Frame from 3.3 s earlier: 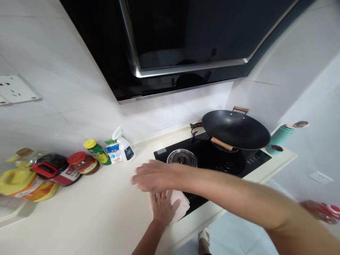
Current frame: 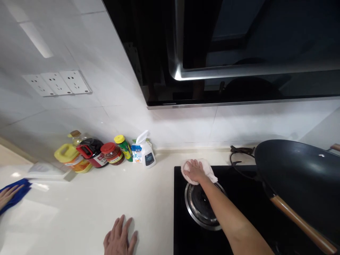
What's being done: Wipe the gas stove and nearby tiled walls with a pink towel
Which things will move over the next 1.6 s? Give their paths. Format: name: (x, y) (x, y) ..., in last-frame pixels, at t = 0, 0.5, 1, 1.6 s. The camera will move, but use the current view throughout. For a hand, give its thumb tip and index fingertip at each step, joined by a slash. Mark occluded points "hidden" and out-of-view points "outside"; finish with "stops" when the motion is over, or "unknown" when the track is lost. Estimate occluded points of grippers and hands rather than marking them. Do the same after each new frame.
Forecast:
pink towel: (198, 172) (182, 219) (189, 240) (178, 197)
right hand: (184, 171)/(188, 162) (165, 227)/(166, 205) outside/(181, 227) (176, 192)/(180, 183)

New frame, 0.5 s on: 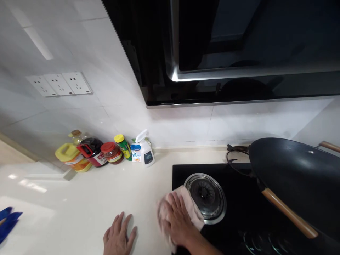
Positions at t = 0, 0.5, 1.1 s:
pink towel: (180, 214) (186, 234) (176, 194)
right hand: (163, 222)/(164, 201) (179, 249)/(179, 222) (174, 189)/(178, 180)

